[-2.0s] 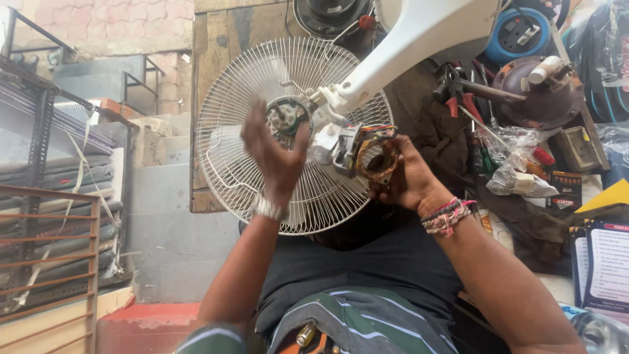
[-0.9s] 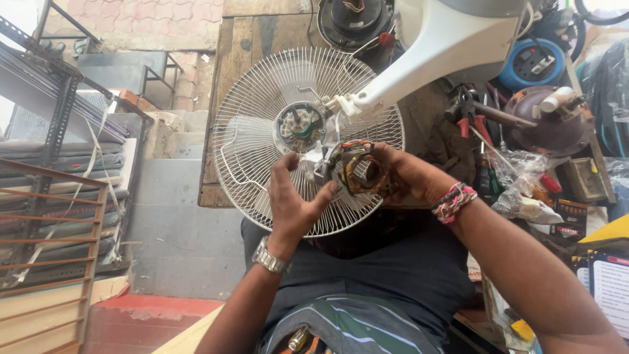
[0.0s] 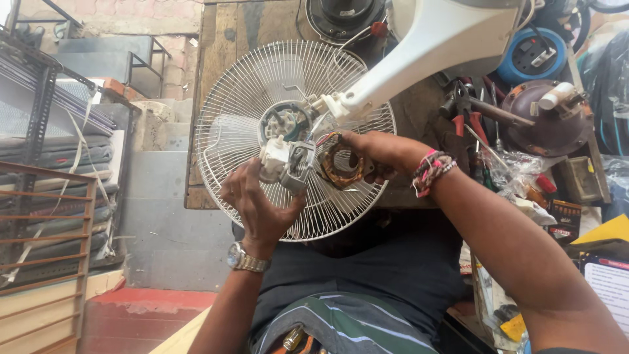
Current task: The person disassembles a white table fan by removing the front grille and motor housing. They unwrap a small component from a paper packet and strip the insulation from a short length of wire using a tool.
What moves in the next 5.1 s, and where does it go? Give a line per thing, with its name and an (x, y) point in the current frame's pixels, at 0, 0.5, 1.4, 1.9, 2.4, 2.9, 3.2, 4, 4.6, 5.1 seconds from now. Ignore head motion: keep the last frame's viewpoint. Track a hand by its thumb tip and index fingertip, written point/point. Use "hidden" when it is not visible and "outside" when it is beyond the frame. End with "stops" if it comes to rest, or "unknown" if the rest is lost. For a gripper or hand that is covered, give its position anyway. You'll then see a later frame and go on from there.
copper-wound motor stator: (342, 162) (352, 164) (345, 167) (345, 163) (345, 163) (349, 159) (341, 166) (347, 164) (351, 165) (355, 161)
metal motor housing with white gearbox: (288, 163) (278, 156) (272, 151) (285, 167) (285, 167) (285, 167) (285, 167) (294, 164) (299, 168) (281, 148)
left hand: (303, 184)/(256, 157) (307, 188)/(253, 154) (292, 188)/(235, 153) (215, 222)/(191, 216) (270, 298)/(255, 297) (266, 320)/(257, 324) (301, 244)/(277, 221) (322, 190)/(270, 140) (325, 194)/(262, 139) (302, 176)/(245, 125)
right hand: (344, 130)/(353, 168) (361, 187)/(387, 139) (331, 197)/(374, 155) (390, 226)/(428, 205) (370, 241)/(398, 214) (335, 200)/(384, 158) (342, 203)/(389, 159) (334, 196)/(381, 145) (331, 189)/(371, 138) (338, 188)/(383, 137)

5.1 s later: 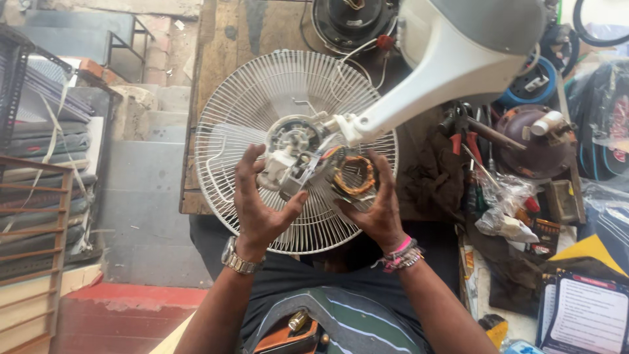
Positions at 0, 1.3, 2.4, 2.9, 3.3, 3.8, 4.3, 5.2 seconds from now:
metal motor housing with white gearbox: (289, 172) (315, 103) (318, 110) stops
left hand: (304, 192)/(249, 144) (333, 68)/(316, 54) (330, 194)/(322, 177) (334, 199)/(336, 200) (332, 198)/(334, 200) (334, 196)/(329, 171) (331, 198)/(329, 188) (330, 190)/(330, 192)
right hand: (337, 202)/(383, 156) (336, 200)/(381, 158) (366, 210)/(368, 194) (360, 211)/(364, 196) (356, 212)/(358, 204) (360, 210)/(357, 203) (362, 208)/(364, 200) (361, 209)/(363, 197)

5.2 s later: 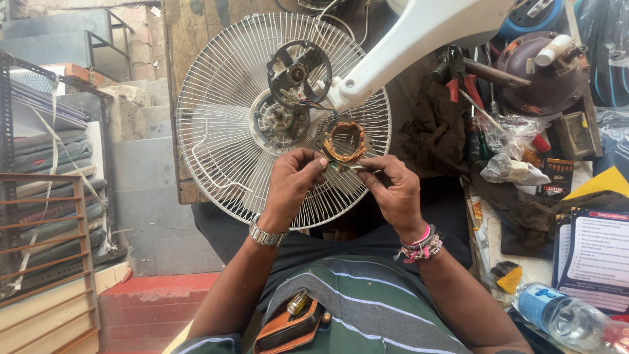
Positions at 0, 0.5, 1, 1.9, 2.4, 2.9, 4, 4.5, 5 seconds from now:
crumpled clear plastic bag: (512, 136) (512, 136) (512, 136) (512, 136) (512, 136) (512, 136) (504, 142) (435, 112) (436, 83)
dark brown rag: (434, 128) (434, 128) (434, 128) (434, 128) (434, 128) (437, 121) (416, 98) stops
left hand: (325, 160)/(325, 162) (324, 160)/(325, 162) (325, 160)/(324, 158) (409, 249)/(434, 211) (357, 210)/(368, 196) (333, 196)/(333, 179) (326, 191)/(324, 181) (331, 193)/(332, 183) (335, 197)/(336, 188)
right hand: (359, 175)/(360, 162) (360, 173)/(360, 160) (361, 175)/(363, 159) (441, 188)/(378, 176) (454, 177)/(473, 156) (443, 143)/(448, 137) (515, 148)/(537, 143) (442, 132)/(447, 130) (485, 151)/(491, 138)

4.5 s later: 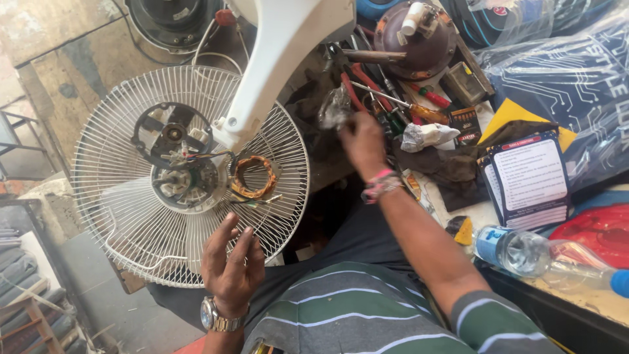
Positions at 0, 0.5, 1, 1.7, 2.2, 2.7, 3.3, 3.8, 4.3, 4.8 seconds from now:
taped white paper packet: (429, 136) (429, 136) (421, 140) (336, 183) (288, 219) (289, 223) (278, 224) (269, 230) (263, 232) (262, 239)
crumpled clear plastic bag: (335, 108) (323, 83) stops
left hand: (254, 236)/(249, 228) (259, 239)/(255, 231) (290, 241)/(289, 231) (295, 235)/(293, 207) (291, 237)/(272, 198) (284, 232)/(279, 208) (289, 234)/(276, 216) (287, 238)/(273, 217) (281, 241)/(258, 215) (280, 247)/(260, 215)
right hand: (349, 123)/(353, 120) (390, 126)/(389, 113) (430, 148)/(430, 126) (353, 189)/(354, 171) (313, 231)/(302, 193) (315, 226)/(305, 204) (299, 233)/(287, 222) (296, 236)/(288, 223) (290, 238)/(282, 227) (293, 244)/(287, 231)

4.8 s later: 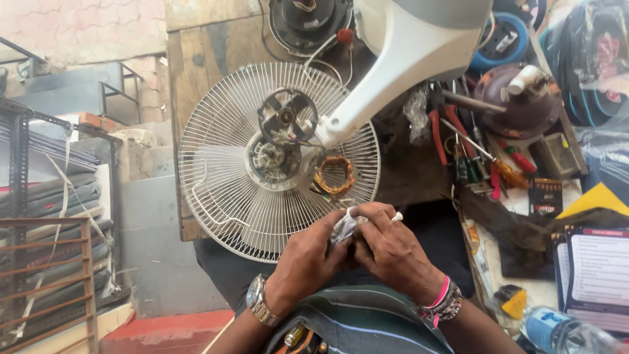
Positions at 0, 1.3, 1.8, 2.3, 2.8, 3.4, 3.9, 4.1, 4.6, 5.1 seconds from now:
taped white paper packet: (345, 225) (345, 202) (347, 197) (338, 192) (341, 199) (347, 211) (358, 209) (356, 210) (352, 205) (346, 203)
left hand: (346, 242)/(340, 207) (343, 222)/(327, 184) (342, 219)/(327, 183) (333, 214)/(319, 185) (337, 217)/(325, 194) (325, 211)/(332, 200) (334, 221)/(326, 211) (341, 229)/(337, 220) (336, 214)/(332, 201) (338, 215)/(334, 209)
right hand: (357, 244)/(358, 230) (357, 223)/(351, 210) (358, 221)/(362, 213) (357, 216)/(360, 208) (353, 215)/(358, 204) (364, 225)/(363, 187) (369, 216)/(369, 200) (368, 217)/(368, 202) (364, 221)/(368, 208) (355, 228)/(363, 216)

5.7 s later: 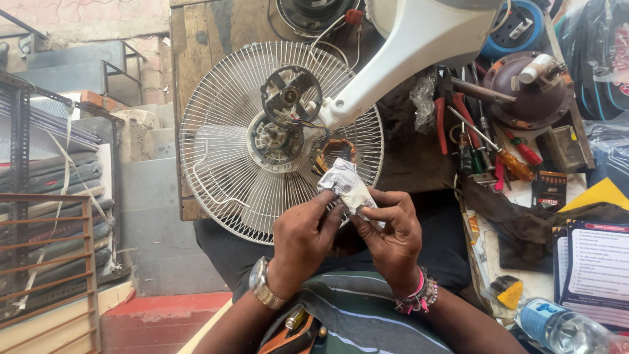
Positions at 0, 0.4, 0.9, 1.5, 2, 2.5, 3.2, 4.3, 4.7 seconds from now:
taped white paper packet: (349, 188) (344, 203) (356, 189) (357, 192) (361, 190) (391, 180) (369, 201) (367, 252) (367, 252)
left hand: (341, 207)/(334, 197) (344, 224)/(347, 216) (344, 211)/(343, 198) (339, 211)/(344, 196) (349, 216)/(349, 203) (344, 220)/(343, 209) (358, 220)/(354, 181) (358, 253)/(365, 227) (361, 251)/(368, 231)
right hand: (355, 221)/(365, 213) (365, 224)/(369, 216) (364, 217)/(378, 211) (360, 220)/(371, 217) (373, 210)/(383, 207) (425, 187)/(418, 189) (399, 204)/(384, 190) (404, 182)/(406, 174) (404, 201)/(404, 194)

